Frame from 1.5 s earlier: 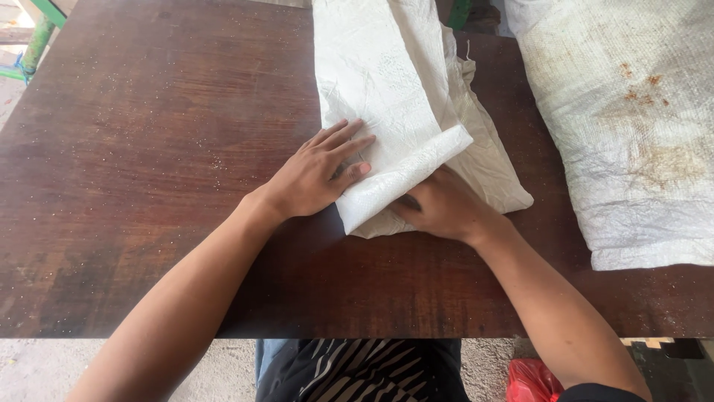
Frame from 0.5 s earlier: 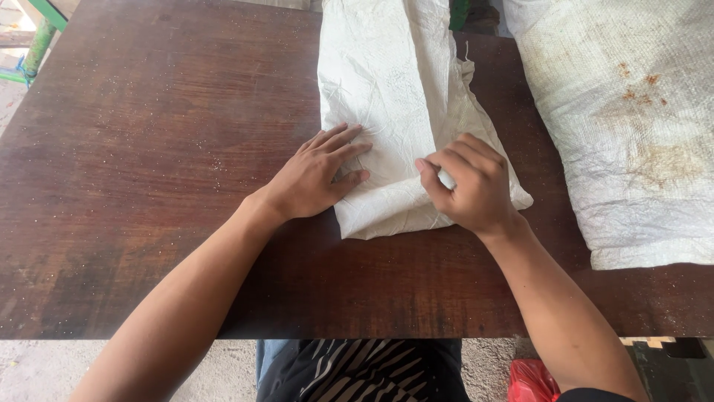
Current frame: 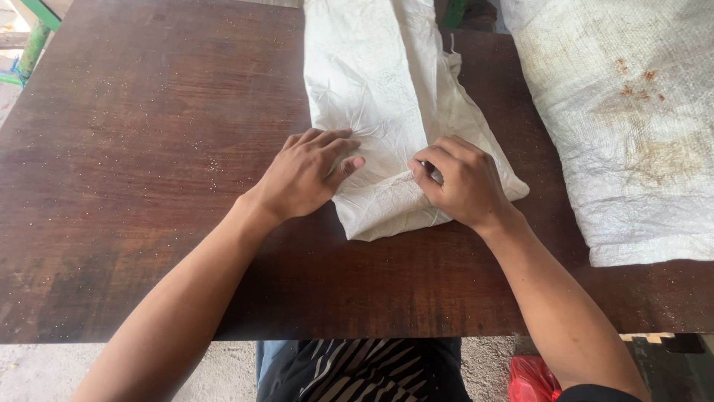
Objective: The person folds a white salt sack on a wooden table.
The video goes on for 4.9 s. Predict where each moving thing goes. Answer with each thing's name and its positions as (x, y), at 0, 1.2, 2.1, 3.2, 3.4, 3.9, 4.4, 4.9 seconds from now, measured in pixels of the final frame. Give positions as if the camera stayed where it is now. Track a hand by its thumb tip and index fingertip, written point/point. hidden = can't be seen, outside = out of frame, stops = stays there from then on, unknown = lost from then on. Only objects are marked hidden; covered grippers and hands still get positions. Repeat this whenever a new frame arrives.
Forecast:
white woven salt sack: (390, 117) (341, 130) (329, 127) (314, 120) (312, 121) (315, 113) (338, 97) (357, 93)
left hand: (360, 162)/(355, 144) (349, 159)/(349, 151) (345, 158)/(339, 132) (333, 149)/(311, 118) (332, 149)/(311, 117) (324, 125)/(293, 84) (286, 94)/(220, 51) (252, 78)/(188, 52)
right hand: (411, 166)/(419, 166) (418, 155)/(437, 136) (428, 145)/(461, 102) (401, 173)/(417, 125) (396, 187)/(394, 155) (420, 158)/(415, 153) (462, 118)/(457, 111) (482, 112)/(481, 103)

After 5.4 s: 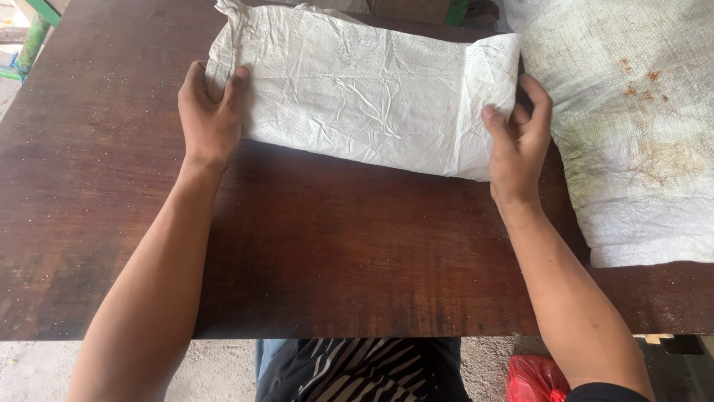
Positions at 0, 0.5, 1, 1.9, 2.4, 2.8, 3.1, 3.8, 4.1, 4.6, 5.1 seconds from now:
white woven salt sack: (363, 92) (357, 84) (376, 80) (351, 77) (356, 73) (365, 79) (370, 84) (369, 96) (372, 104) (368, 104) (359, 98)
left hand: (243, 69)/(222, 92) (236, 64)/(219, 74) (270, 84)/(230, 65) (232, 70)/(222, 62) (215, 65)/(208, 57) (250, 75)/(215, 49) (279, 96)/(234, 38) (273, 96)/(218, 31) (272, 114)/(227, 51) (272, 126)/(245, 77) (342, 150)/(345, 126)
right hand: (491, 107)/(524, 76) (476, 114)/(484, 95) (505, 105)/(507, 92) (478, 110)/(502, 89) (489, 112)/(497, 115) (497, 101)/(498, 115) (505, 99)/(499, 116) (489, 110)/(488, 115) (487, 115)/(498, 109) (468, 128)/(470, 121) (462, 130)/(469, 131)

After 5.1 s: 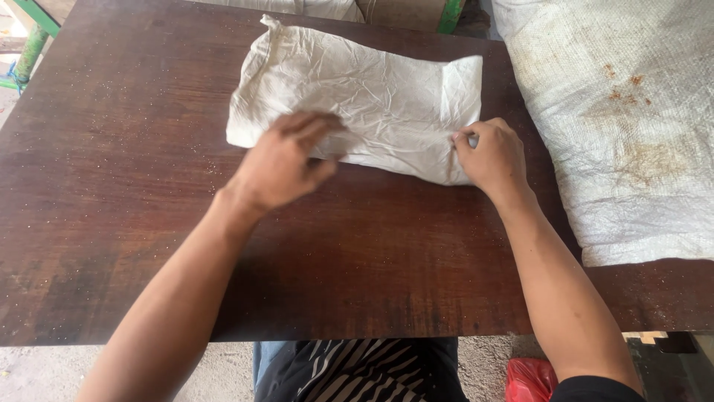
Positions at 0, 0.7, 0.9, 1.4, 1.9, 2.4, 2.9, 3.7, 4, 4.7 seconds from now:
white woven salt sack: (357, 103) (357, 115) (349, 115) (360, 122) (364, 116) (393, 93) (408, 83) (390, 96) (389, 98) (372, 110)
left hand: (341, 153)/(344, 130) (307, 147)/(327, 135) (302, 148)/(327, 137) (285, 140)/(317, 129) (293, 146)/(319, 127) (311, 122)/(273, 160) (317, 115)/(304, 134) (322, 116)/(300, 138) (321, 116)/(297, 141) (312, 137)/(296, 87)
right hand: (457, 135)/(464, 135) (412, 192)/(413, 200) (465, 135)/(452, 141) (438, 166)/(449, 109) (426, 168)/(423, 148) (452, 128)/(465, 156) (462, 122)/(469, 155) (440, 121)/(459, 154) (438, 121)/(453, 149) (415, 137)/(409, 106)

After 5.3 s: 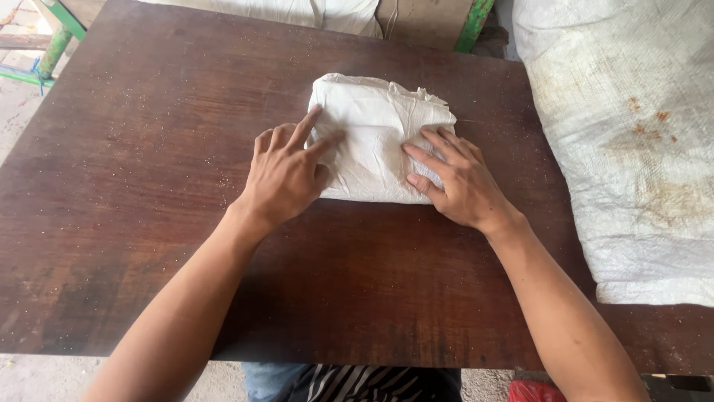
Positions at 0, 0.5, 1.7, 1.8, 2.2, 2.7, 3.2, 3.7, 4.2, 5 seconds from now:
white woven salt sack: (377, 141) (376, 138) (375, 169) (376, 168) (385, 161) (392, 145) (389, 145) (407, 139) (401, 171) (410, 154)
left hand: (331, 164)/(343, 132) (330, 156)/(334, 126) (344, 153)/(328, 125) (343, 151)/(319, 114) (346, 152)/(323, 124) (331, 153)/(322, 148) (331, 154)/(328, 154) (354, 222)/(361, 143) (347, 182)/(372, 170) (368, 172)/(348, 154)
right hand: (409, 178)/(406, 148) (409, 176)/(405, 143) (395, 205)/(404, 164) (395, 204)/(404, 162) (391, 217)/(389, 176) (444, 183)/(409, 156) (424, 203)/(404, 163) (473, 162)/(451, 158) (461, 200)/(439, 184) (450, 176)/(441, 155)

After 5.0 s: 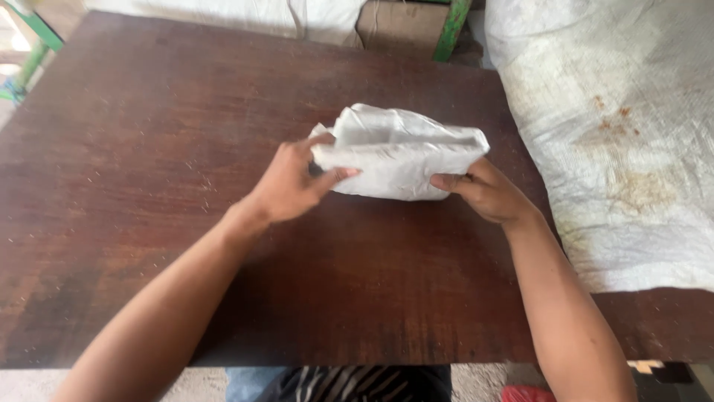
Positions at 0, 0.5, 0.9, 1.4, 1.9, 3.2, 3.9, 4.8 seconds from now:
white woven salt sack: (396, 156) (385, 161) (376, 157) (369, 160) (375, 159) (374, 167) (376, 163) (372, 154)
left hand: (355, 174)/(336, 158) (348, 144)/(310, 180) (343, 140)/(317, 175) (337, 146)/(298, 97) (379, 177)/(369, 126) (381, 210)/(364, 141) (378, 211)/(366, 136) (358, 183)/(369, 141)
right hand: (436, 178)/(427, 158) (440, 155)/(428, 167) (429, 149)/(439, 140) (402, 178)/(406, 146) (393, 199)/(404, 142) (390, 220)/(399, 148) (393, 198)/(404, 144) (405, 200)/(408, 146)

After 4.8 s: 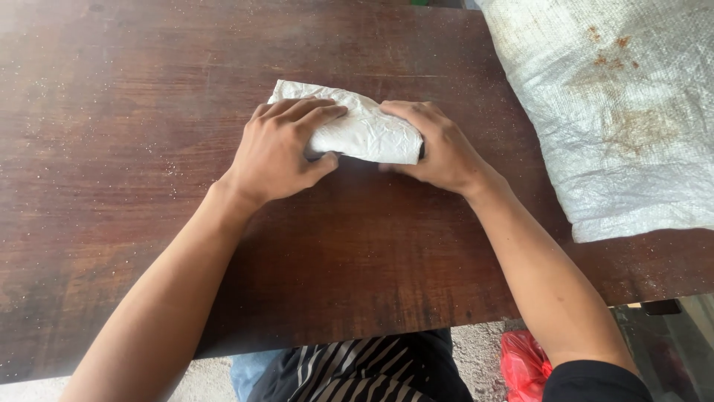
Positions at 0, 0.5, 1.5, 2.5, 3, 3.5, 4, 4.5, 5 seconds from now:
white woven salt sack: (344, 123) (320, 128) (328, 134) (319, 135) (319, 128) (315, 129) stops
left hand: (331, 156)/(338, 108) (309, 155)/(328, 111) (298, 139)/(332, 121) (309, 137)/(346, 129) (340, 185)/(360, 129) (344, 179)/(364, 143) (354, 187)/(372, 159) (374, 198)/(386, 168) (379, 206)/(391, 173)
right hand: (385, 170)/(382, 111) (379, 156)/(370, 131) (372, 165)/(370, 126) (376, 163)/(367, 130) (369, 164)/(367, 126) (370, 161)/(364, 128) (374, 157)/(362, 127) (365, 160)/(361, 126) (367, 159)/(360, 129)

